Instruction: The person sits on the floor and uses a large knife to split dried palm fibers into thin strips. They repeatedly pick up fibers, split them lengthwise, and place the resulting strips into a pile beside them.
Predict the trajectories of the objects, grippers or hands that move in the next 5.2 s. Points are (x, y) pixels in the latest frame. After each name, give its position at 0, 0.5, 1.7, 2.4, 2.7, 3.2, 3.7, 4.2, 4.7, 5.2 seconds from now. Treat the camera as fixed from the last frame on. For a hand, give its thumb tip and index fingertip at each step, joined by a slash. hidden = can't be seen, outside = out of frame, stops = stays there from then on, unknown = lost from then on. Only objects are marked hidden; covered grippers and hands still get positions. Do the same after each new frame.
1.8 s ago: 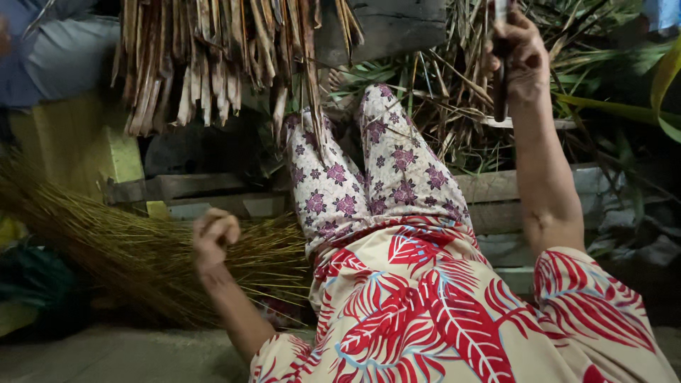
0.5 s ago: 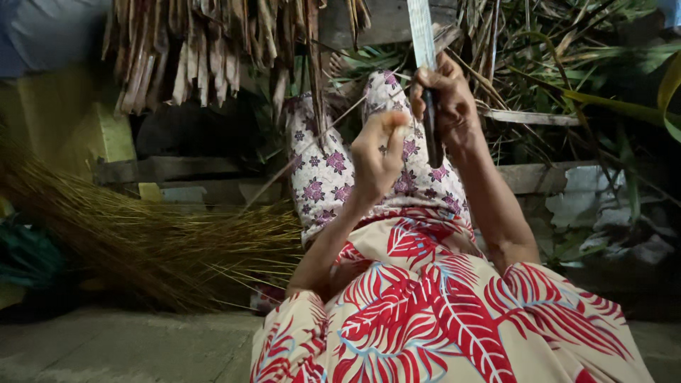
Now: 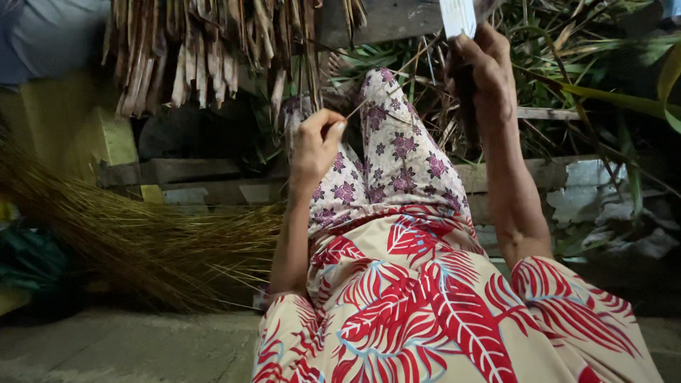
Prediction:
large knife with dark handle: (459, 17) (428, 49) (430, 58) (367, 91) (361, 93) (418, 73) (388, 86) (445, 50) (419, 60) (418, 73)
thin dried palm strip: (394, 74) (395, 91) (400, 101) (404, 82) (404, 80) (403, 94) (418, 79) (411, 92) (431, 64) (427, 74)
left hand: (342, 122)/(345, 123) (368, 123)/(372, 125) (363, 147)/(367, 153) (377, 116)/(382, 109) (371, 121)/(375, 108) (368, 136)/(371, 137) (371, 137)/(370, 142) (337, 169)/(338, 167) (386, 114)/(388, 118) (397, 104)/(400, 107)
right hand: (456, 44)/(448, 37) (425, 73)/(419, 53) (436, 78)/(424, 55) (392, 129)/(381, 96) (393, 129)/(382, 99) (425, 96)/(417, 68) (409, 120)/(389, 103) (447, 72)/(445, 66) (437, 88)/(426, 79) (434, 103)/(420, 87)

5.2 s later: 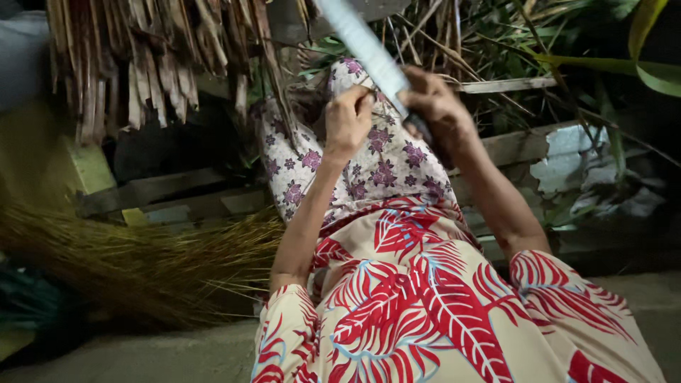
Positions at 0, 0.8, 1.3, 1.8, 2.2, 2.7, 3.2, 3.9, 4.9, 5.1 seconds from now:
large knife with dark handle: (380, 66) (456, 45) (488, 107) (512, 105) (515, 98) (531, 98) (514, 101) (403, 34) (398, 14) (399, 17)
thin dried palm strip: (392, 64) (396, 58) (291, 134) hidden hidden hidden hidden hidden hidden hidden
left hand: (367, 98)/(370, 100) (348, 122)/(355, 126) (244, 183)/(247, 182) (222, 251)/(229, 254) (284, 148)/(284, 141) outside/(304, 12) (324, 5)/outside (379, 30)/(381, 31) (376, 19)/(383, 16) (377, 11)/(379, 15)
right hand: (399, 97)/(385, 80) (461, 71)/(462, 56) (495, 139)/(493, 128) (508, 131)/(512, 126) (519, 119)/(519, 130) (533, 117)/(527, 129) (505, 127)/(512, 128) (412, 61)/(399, 46) (407, 22)/(419, 50) (409, 25)/(420, 52)

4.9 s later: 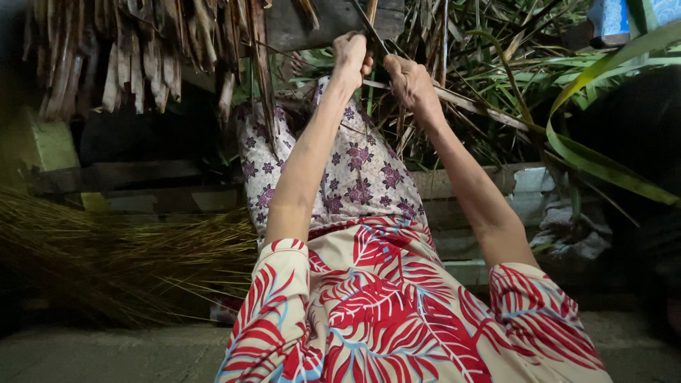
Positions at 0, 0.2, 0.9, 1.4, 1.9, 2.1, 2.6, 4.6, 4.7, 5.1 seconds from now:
large knife with dark handle: (381, 45) (381, 47) (390, 59) (377, 43) (371, 28) (367, 26) (361, 18) hidden hidden (505, 30)
dried brown palm leaflet: (371, 13) (371, 13) (374, 15) (369, 4) outside outside outside (441, 47) (465, 51) (471, 80)
left hand: (363, 44)/(369, 42) (365, 36)/(365, 41) (365, 36)/(366, 41) (365, 42)/(364, 50) (357, 18)/(363, 50) (354, 25)/(362, 34) (333, 35)/(337, 40) (425, 149)/(429, 152) (439, 150)/(446, 153) (445, 139)/(445, 155)
right hand: (388, 53)/(397, 80) (390, 56)/(398, 82) (401, 75)/(399, 91) (392, 62)/(401, 41) (376, 49)/(392, 32) (373, 46)/(391, 33) (366, 31)/(387, 21) unknown

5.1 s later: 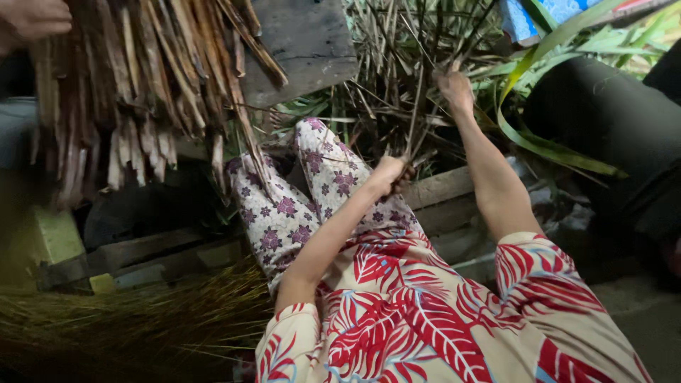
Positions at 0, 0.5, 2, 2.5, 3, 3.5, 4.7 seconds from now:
large knife with dark handle: (435, 55) (439, 62) (333, 140) (335, 140) (339, 145) (336, 142) (339, 120)
dried brown palm leaflet: (417, 101) (418, 117) (381, 87) (382, 86) (377, 107) (374, 106) (362, 93)
left hand: (410, 157)/(413, 170) (406, 169)/(410, 170) (337, 151)/(338, 151) (335, 153)/(341, 157) (340, 150)/(343, 149) (337, 146)/(344, 153) (336, 136)/(347, 130)
right hand: (438, 74)/(445, 90) (446, 76)/(446, 85) (346, 172)/(346, 145) (348, 172)/(345, 146) (345, 175)/(348, 144) (344, 176)/(344, 145) (342, 148)/(344, 117)

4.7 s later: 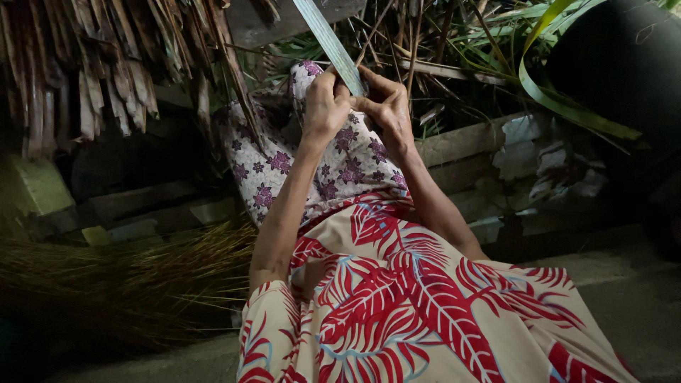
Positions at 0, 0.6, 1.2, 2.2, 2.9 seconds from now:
large knife with dark handle: (345, 66) (380, 31) (384, 35) (386, 18) (402, 20)
dried brown palm leaflet: (372, 32) (389, 34) (366, 68) (359, 78) (304, 80)
left hand: (340, 86)/(352, 78) (352, 90)/(357, 94) (339, 112)/(339, 116) (287, 184)/(288, 183) (261, 174)/(266, 171)
right hand: (347, 100)/(350, 63) (376, 60)/(385, 30) (381, 55)/(380, 23) (386, 35)/(381, 20) (399, 50)/(401, 31)

